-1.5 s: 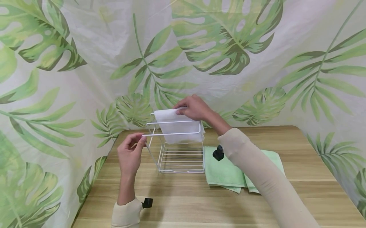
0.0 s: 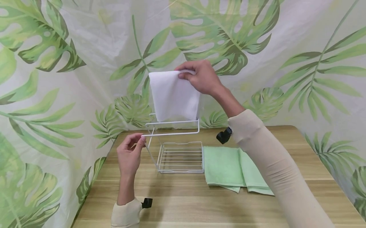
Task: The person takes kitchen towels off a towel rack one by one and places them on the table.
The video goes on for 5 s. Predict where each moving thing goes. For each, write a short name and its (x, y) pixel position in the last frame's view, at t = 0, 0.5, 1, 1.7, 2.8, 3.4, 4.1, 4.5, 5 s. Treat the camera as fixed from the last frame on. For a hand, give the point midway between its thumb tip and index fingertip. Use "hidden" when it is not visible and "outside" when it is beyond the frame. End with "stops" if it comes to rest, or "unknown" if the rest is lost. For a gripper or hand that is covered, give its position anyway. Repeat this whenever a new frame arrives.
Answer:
white folded towel: (174, 96) (188, 92) (211, 94) (236, 98) (284, 131) (301, 151) (315, 171) (318, 176) (315, 180)
right hand: (170, 75) (186, 70) (208, 71) (237, 76) (280, 109) (293, 128) (305, 147) (306, 153) (303, 160)

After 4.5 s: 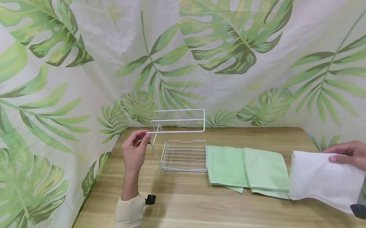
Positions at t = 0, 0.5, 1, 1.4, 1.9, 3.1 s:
white folded towel: (326, 179) (323, 184) (313, 180) (309, 177) stops
right hand: (314, 156) (311, 163) (301, 156) (295, 154) (290, 156) (296, 154)

